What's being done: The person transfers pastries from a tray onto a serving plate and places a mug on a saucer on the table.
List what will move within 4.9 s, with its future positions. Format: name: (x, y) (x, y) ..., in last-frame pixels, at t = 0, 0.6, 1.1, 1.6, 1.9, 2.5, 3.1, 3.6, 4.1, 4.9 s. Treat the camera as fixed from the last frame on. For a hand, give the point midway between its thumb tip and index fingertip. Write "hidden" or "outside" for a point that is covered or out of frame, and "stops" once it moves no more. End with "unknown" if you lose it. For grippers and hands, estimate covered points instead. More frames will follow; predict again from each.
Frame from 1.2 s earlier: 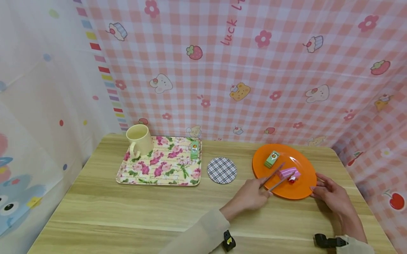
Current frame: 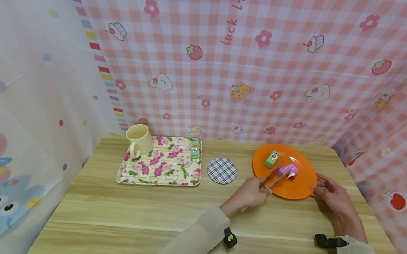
metal tongs: (267, 184) (270, 189) (269, 186) (265, 184) (265, 185) (256, 185) (238, 183) (223, 179) (207, 177) (188, 176)
small pink carton: (289, 170) (296, 179) (297, 177) (293, 173) stops
left hand: (267, 185) (272, 191) (270, 188) (267, 184) (268, 184) (259, 181) (240, 175) (228, 170) (214, 168) (196, 168)

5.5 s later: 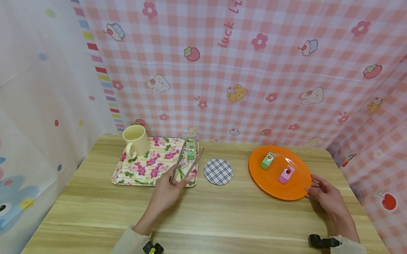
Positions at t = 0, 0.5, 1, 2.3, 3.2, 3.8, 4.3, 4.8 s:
metal tongs: (178, 178) (177, 179) (175, 178) (176, 177) (187, 183) (195, 186) (203, 188) (212, 191)
small green carton: (191, 152) (191, 152) (191, 152) (188, 151) (206, 152) (216, 154) (225, 157) (236, 161)
left hand: (184, 170) (181, 170) (179, 171) (182, 171) (192, 176) (199, 178) (209, 180) (217, 182)

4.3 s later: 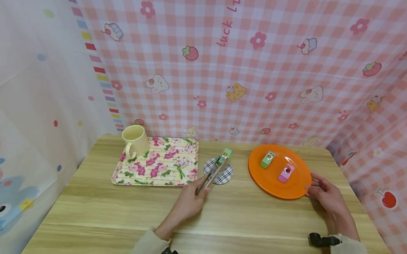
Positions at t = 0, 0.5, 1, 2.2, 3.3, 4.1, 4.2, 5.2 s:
metal tongs: (203, 188) (212, 190) (221, 191) (245, 188) (255, 186) (258, 186) (258, 186) (249, 185)
small green carton: (225, 156) (235, 160) (247, 161) (271, 162) (276, 167) stops
left hand: (209, 180) (216, 182) (226, 183) (249, 182) (255, 181) (258, 184) (258, 184) (250, 180)

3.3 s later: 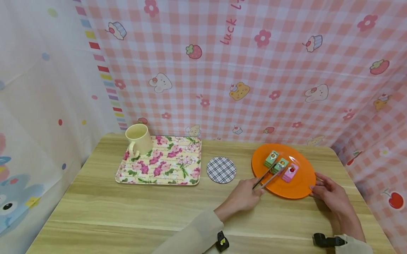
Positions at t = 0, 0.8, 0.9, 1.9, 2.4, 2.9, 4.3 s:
metal tongs: (259, 186) (261, 186) (261, 186) (252, 184) (239, 185) (225, 182) (175, 183)
left hand: (259, 181) (261, 183) (261, 183) (253, 180) (241, 177) (228, 173) (180, 174)

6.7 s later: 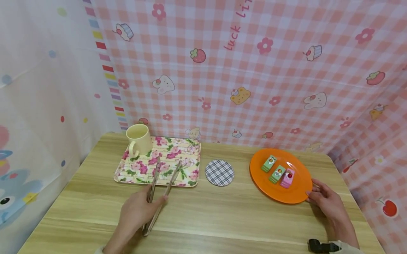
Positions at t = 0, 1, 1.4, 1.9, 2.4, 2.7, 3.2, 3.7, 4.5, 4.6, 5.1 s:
left hand: (161, 187) (130, 163) (126, 156) (125, 151) (126, 147) (132, 146) (135, 144) stops
right hand: (303, 182) (303, 182) (304, 181) (304, 174) (292, 168) (279, 167) (258, 169) (243, 173) (233, 174) (233, 174) (228, 172)

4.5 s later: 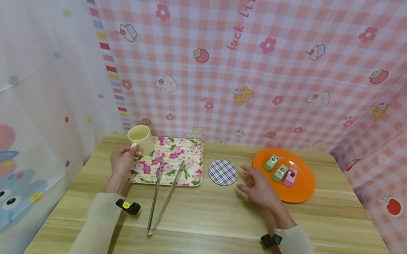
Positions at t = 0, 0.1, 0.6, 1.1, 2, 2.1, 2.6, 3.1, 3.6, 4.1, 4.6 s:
pale yellow mug: (141, 140) (140, 141) (142, 139) (154, 137) (183, 144) (185, 144) (194, 148) (203, 153) (214, 156) (223, 159) (225, 162)
left hand: (139, 146) (139, 147) (139, 146) (148, 145) (174, 151) (176, 151) (184, 154) (193, 158) (204, 161) (213, 165) (216, 169)
right hand: (236, 173) (236, 173) (231, 172) (228, 171) stops

